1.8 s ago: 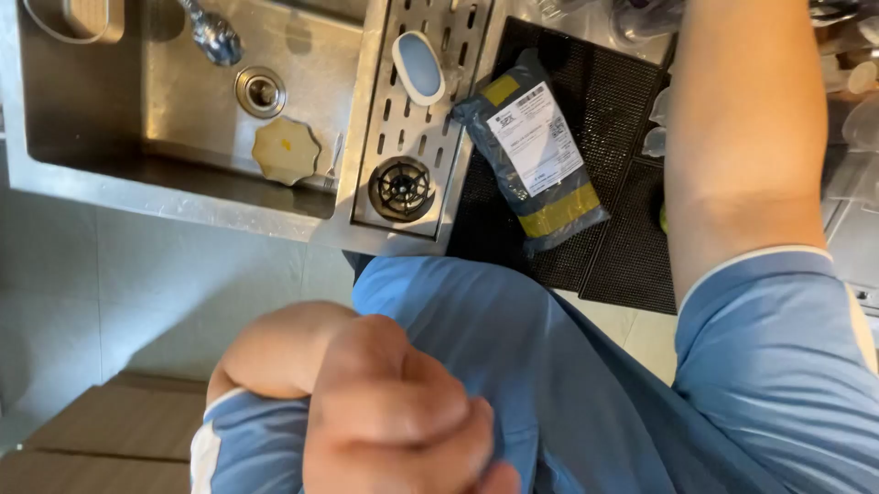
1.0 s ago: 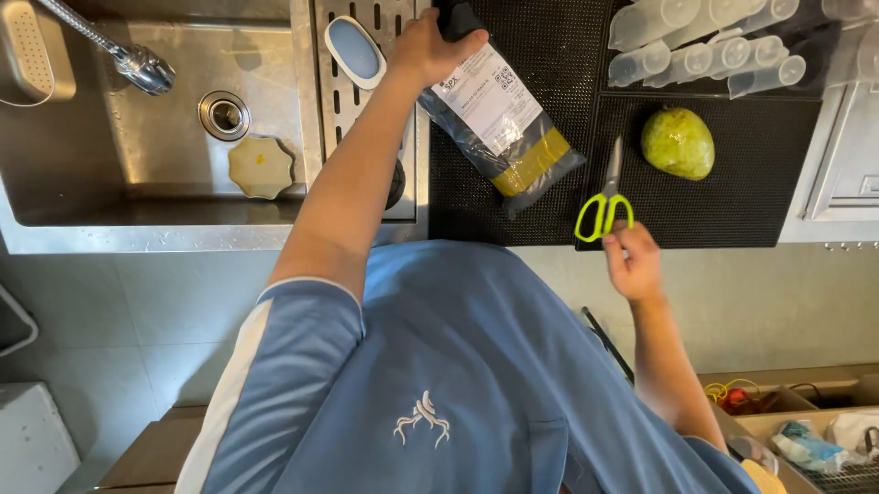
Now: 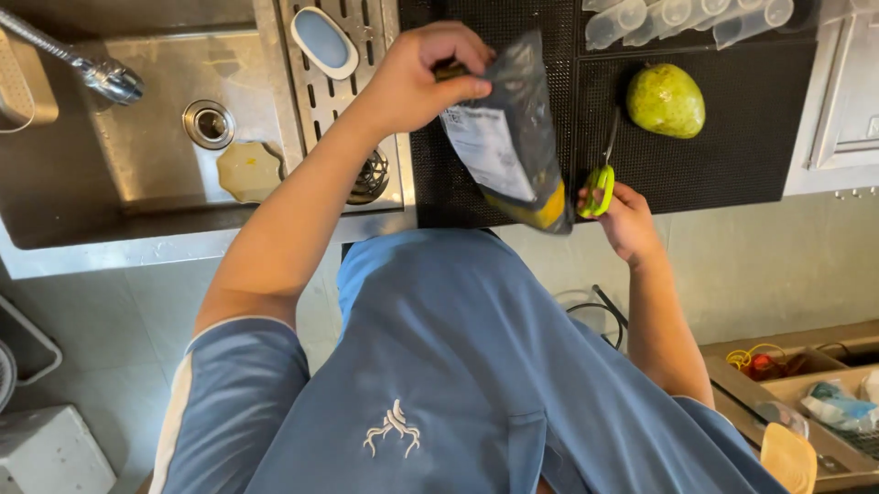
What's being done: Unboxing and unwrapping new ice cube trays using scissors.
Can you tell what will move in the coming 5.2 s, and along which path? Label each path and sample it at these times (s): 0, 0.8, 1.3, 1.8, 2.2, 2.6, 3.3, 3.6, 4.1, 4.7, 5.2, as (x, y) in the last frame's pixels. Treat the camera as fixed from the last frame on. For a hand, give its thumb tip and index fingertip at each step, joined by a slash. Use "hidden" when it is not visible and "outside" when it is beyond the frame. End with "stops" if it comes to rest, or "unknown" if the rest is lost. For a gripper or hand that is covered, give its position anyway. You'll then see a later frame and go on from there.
gray plastic parcel with yellow tape: (505, 134) (507, 110) (481, 112) (482, 117) (489, 125) (513, 139) (506, 137) (504, 133) (503, 134) (510, 109) (517, 113)
green-handled scissors: (604, 167) (614, 158) (564, 226) (587, 243) (581, 267) (577, 250) (552, 230) (546, 207) (553, 224) (558, 214) (560, 207)
left hand: (481, 80)/(471, 59) (462, 14)/(467, 5) (479, 201)/(480, 153) (501, 170)/(527, 138) (460, 202)/(536, 168) (517, 200)/(568, 132) (511, 201)/(561, 123) (504, 198)/(559, 120) (486, 197)/(565, 137) (526, 180)/(522, 157) (525, 190)/(526, 177)
right hand: (595, 193)/(588, 186) (582, 193)/(585, 177) (554, 256)/(549, 240) (595, 259)/(559, 261) (586, 281)/(554, 284) (575, 266)/(539, 267) (541, 239)/(517, 242) (524, 216)/(511, 212) (546, 232)/(524, 237) (558, 227)/(535, 232) (550, 220)/(553, 231)

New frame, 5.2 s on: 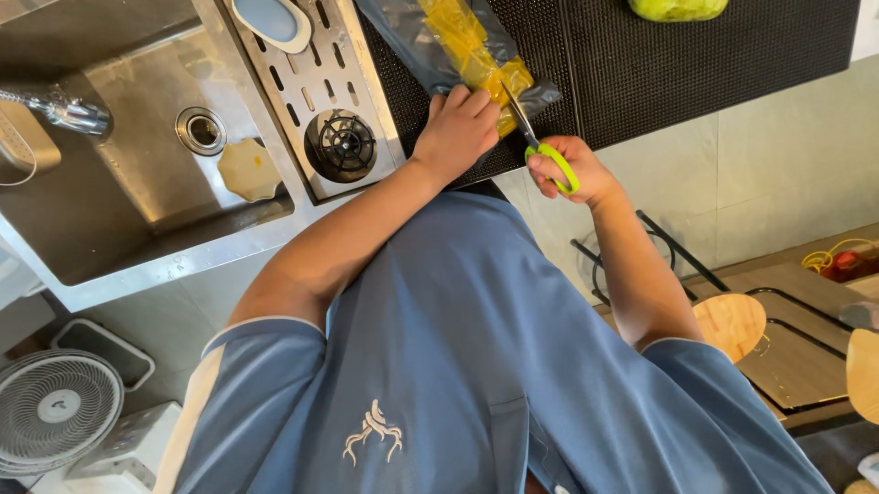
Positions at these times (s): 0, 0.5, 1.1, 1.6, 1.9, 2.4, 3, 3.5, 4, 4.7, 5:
gray plastic parcel with yellow tape: (456, 48) (454, 49) (446, 44) (448, 44) (446, 45) (445, 40) (442, 39) (434, 34) (422, 30) (420, 35) (414, 28)
green-handled scissors: (534, 143) (528, 148) (528, 157) (517, 147) (512, 145) (511, 137) (582, 81) (578, 68) (578, 68) (582, 67) (560, 72)
left hand: (493, 133)/(490, 119) (494, 118)/(481, 102) (482, 116)/(475, 106) (484, 136)/(484, 116) (482, 141)/(485, 116) (479, 132)/(475, 116) (471, 110)/(446, 78) (445, 101)/(438, 96) (414, 94)/(404, 98) (447, 89)/(420, 88) (430, 89)/(421, 87)
right hand: (531, 160)/(540, 171) (536, 158)/(531, 174) (544, 160)/(528, 184) (521, 154)/(516, 169) (510, 161)/(518, 174) (518, 154)/(517, 167) (575, 111)/(594, 93) (457, 110)/(475, 78) (480, 78)/(488, 72) (587, 94)/(610, 79) (566, 113)/(566, 104)

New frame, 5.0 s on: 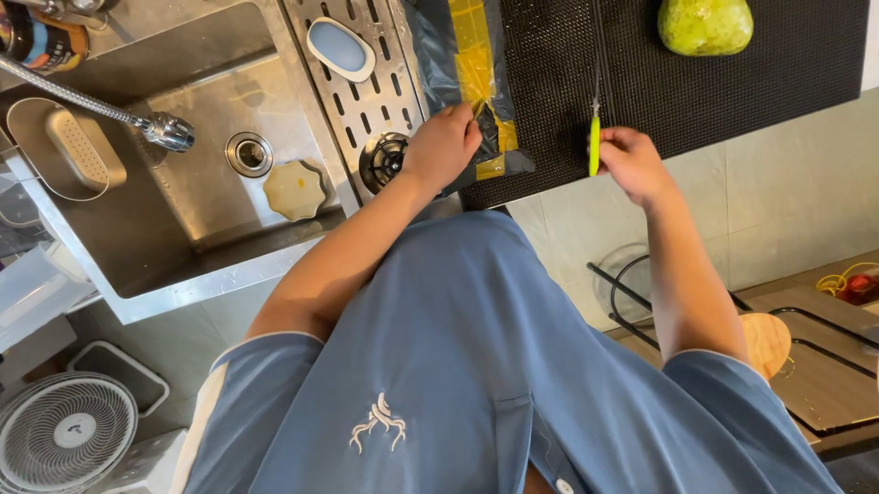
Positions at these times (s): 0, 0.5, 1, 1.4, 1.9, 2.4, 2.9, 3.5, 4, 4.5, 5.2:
gray plastic parcel with yellow tape: (464, 71) (465, 77) (463, 80) (461, 89) (461, 88) (458, 85) (542, 73) (514, 71) (509, 66) (489, 89) (489, 84)
green-handled scissors: (596, 113) (511, 167) (496, 156) (544, 169) (599, 133) (599, 133) (599, 133) (595, 127) (596, 140) (553, 134) (520, 109)
left hand: (476, 124)/(467, 122) (473, 129)/(465, 126) (472, 154)/(482, 140) (459, 139)/(458, 127) (450, 128)/(478, 116) (459, 118)/(475, 115) (439, 142)/(437, 133) (513, 64)/(505, 41) (503, 51)/(499, 47) (489, 73)/(482, 69) (489, 82)/(487, 76)
right hand: (595, 148)/(593, 141) (531, 180)/(509, 189) (501, 176)/(494, 177) (573, 188)/(545, 191) (536, 130)/(551, 110) (490, 94)/(493, 82) (586, 77)/(586, 76) (576, 152)/(593, 141) (587, 174)/(590, 165) (564, 153)/(538, 163) (527, 130)/(519, 138)

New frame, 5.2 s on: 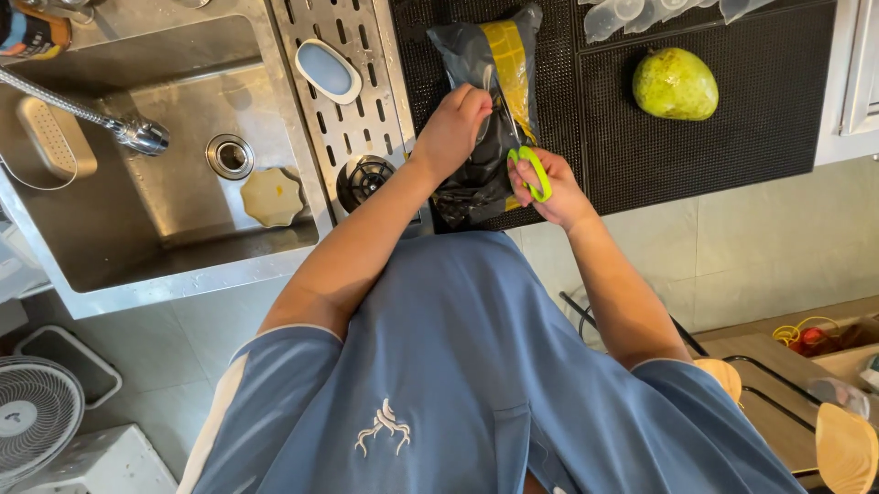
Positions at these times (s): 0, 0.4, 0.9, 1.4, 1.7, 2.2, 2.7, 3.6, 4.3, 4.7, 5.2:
gray plastic parcel with yellow tape: (488, 115) (494, 122) (481, 122) (472, 128) (474, 136) (468, 127) (473, 134) (482, 143) (472, 146) (461, 146) (459, 153)
green-handled scissors: (518, 145) (521, 146) (591, 143) (593, 144) (593, 144) (595, 138) (595, 143) (509, 150) (570, 165) (590, 140) (598, 144)
left hand: (488, 114)/(486, 108) (485, 122)/(482, 116) (493, 102)/(455, 55) (465, 95)/(459, 85) (436, 110)/(428, 103) (446, 100)/(434, 89) (459, 84)/(451, 81) (480, 114)/(477, 110) (444, 109)/(438, 105) (443, 107)/(412, 100) (430, 107)/(415, 115)
right hand: (520, 162)/(512, 168) (530, 168)/(515, 167) (585, 165)/(603, 155) (484, 92)/(489, 43) (495, 106)/(484, 71) (587, 149)/(594, 147) (586, 169)/(577, 164) (523, 163)/(501, 172) (574, 180)/(561, 181) (572, 144)/(594, 132) (453, 96)/(449, 75)

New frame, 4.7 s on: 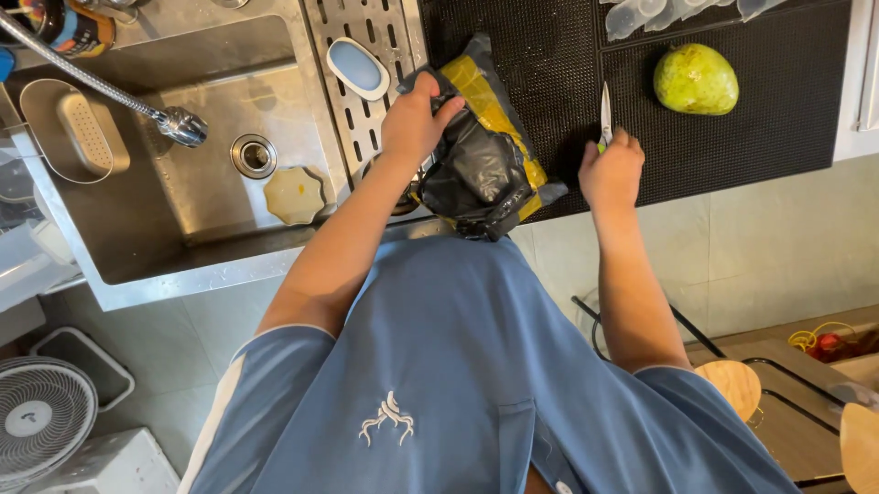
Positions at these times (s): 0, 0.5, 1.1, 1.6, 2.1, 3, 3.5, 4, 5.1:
gray plastic parcel with yellow tape: (478, 140) (476, 146) (494, 125) (478, 133) (512, 149) (493, 134) (488, 120) stops
green-handled scissors: (606, 136) (615, 138) (615, 138) (615, 138) (615, 138) (628, 136) (528, 150) (512, 135) (617, 135)
left hand: (462, 101)/(431, 93) (450, 100)/(434, 107) (446, 128)/(425, 140) (494, 125)/(475, 91) (520, 132)/(497, 125) (468, 131)/(455, 126) (471, 112)/(461, 104) (481, 120)/(474, 112) (465, 113)/(461, 85)
right hand: (587, 140)/(609, 129) (472, 89)/(469, 69) (534, 60)/(534, 46) (513, 86)/(520, 88) (532, 85)/(535, 92) (608, 166)/(601, 154) (550, 155)/(531, 162) (533, 151)/(513, 157) (606, 157)/(626, 153)

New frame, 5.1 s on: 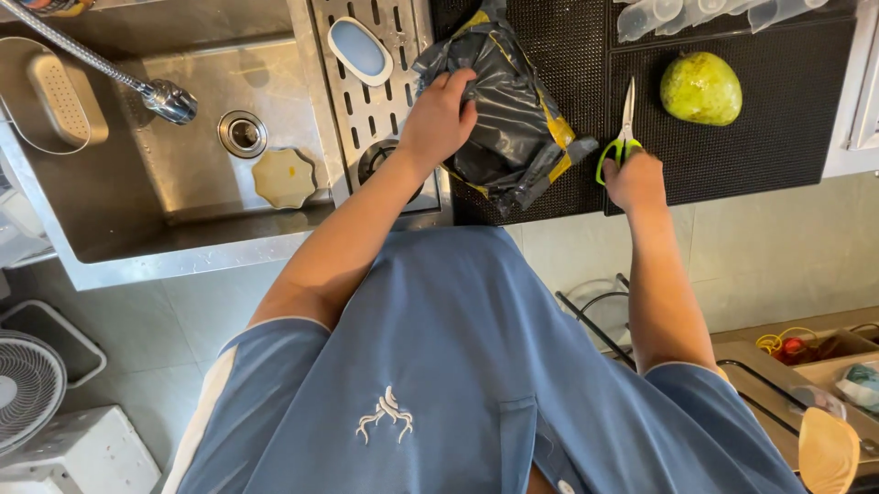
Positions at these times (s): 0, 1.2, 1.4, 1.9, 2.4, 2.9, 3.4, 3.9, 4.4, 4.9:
gray plastic parcel with yellow tape: (500, 113) (466, 112) (469, 112) (485, 135) (495, 137) (496, 133) (473, 133) (483, 125) (478, 124) (495, 160)
left hand: (472, 103)/(470, 74) (445, 114)/(455, 99) (454, 114)/(464, 106) (493, 184)/(480, 150) (448, 171)/(435, 151) (487, 212)/(495, 180) (404, 190)/(380, 176) (468, 180)/(471, 161) (500, 220)/(490, 171) (504, 256)/(515, 182)
right hand: (607, 156)/(627, 154) (497, 83)/(482, 62) (494, 121)/(477, 99) (503, 178)/(525, 155) (542, 184)/(554, 171) (488, 212)/(518, 186) (584, 199)/(595, 196) (500, 187)/(500, 158) (501, 165)/(496, 158) (496, 223)/(491, 204)

